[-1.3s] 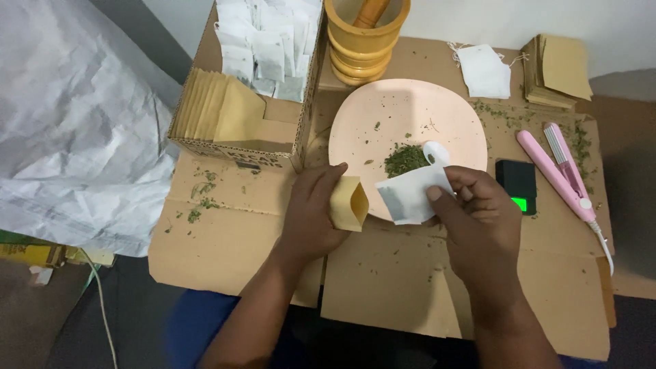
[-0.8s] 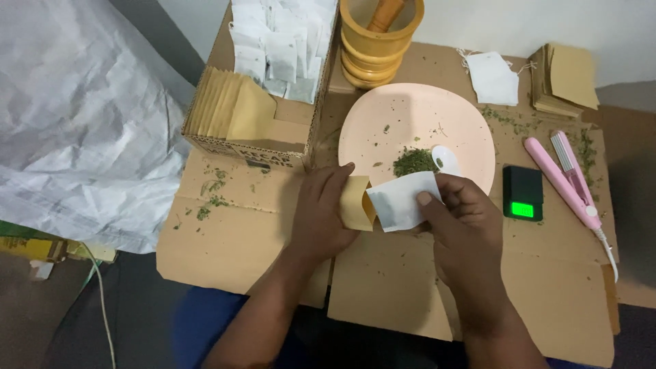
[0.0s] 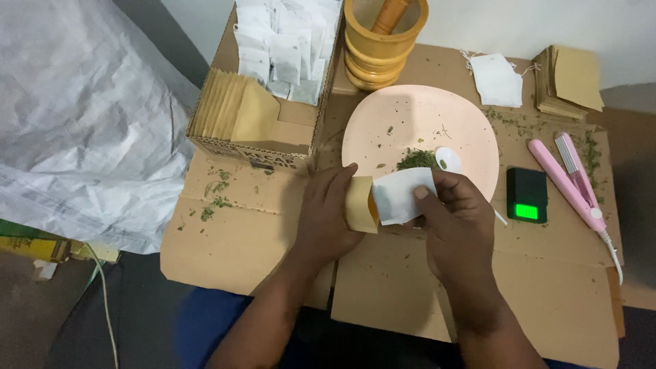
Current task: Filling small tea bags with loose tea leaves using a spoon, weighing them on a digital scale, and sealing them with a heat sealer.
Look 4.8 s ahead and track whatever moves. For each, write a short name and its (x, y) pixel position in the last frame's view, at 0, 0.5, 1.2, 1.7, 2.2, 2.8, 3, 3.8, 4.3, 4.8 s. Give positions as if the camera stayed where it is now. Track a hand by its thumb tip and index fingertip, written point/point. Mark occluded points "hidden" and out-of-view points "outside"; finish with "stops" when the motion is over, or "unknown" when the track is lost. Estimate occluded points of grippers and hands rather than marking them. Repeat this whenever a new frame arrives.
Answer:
brown paper envelope: (360, 204) (360, 204) (360, 203) (359, 203) (362, 204) (363, 206) (366, 207) (371, 211) (408, 239) (435, 243)
filled white tea bag: (404, 196) (404, 197) (402, 197) (397, 201) (390, 204) (391, 204) (388, 206) (390, 213) hidden hidden
left hand: (374, 213)/(355, 164) (374, 215)/(354, 165) (372, 214)/(354, 166) (371, 213)/(353, 165) (370, 215)/(355, 166) (372, 215)/(358, 166) (376, 217)/(360, 167) (375, 226)/(372, 171) (410, 265)/(438, 202) (414, 258)/(459, 213)
right hand: (420, 191)/(421, 176) (421, 192)/(425, 178) (422, 193)/(427, 185) (409, 204)/(421, 190) (399, 207)/(406, 200) (403, 203)/(411, 201) (396, 206)/(401, 205) (413, 210)/(393, 207) (438, 237)/(428, 260) (463, 243)/(464, 257)

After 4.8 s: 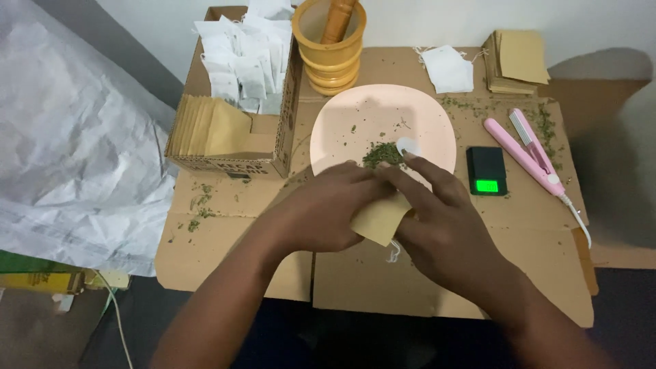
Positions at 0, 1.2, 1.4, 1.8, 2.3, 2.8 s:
brown paper envelope: (379, 218) (354, 208) stops
left hand: (364, 234)/(399, 189) (347, 202)/(330, 148) (337, 187)/(338, 148) (325, 181)/(338, 157) (322, 183)/(336, 158) (320, 182)/(333, 161)
right hand: (401, 214)/(403, 227) (390, 227)/(373, 200) (383, 228)/(370, 201) (370, 228)/(370, 209) (379, 217)/(374, 198) (388, 234)/(386, 184)

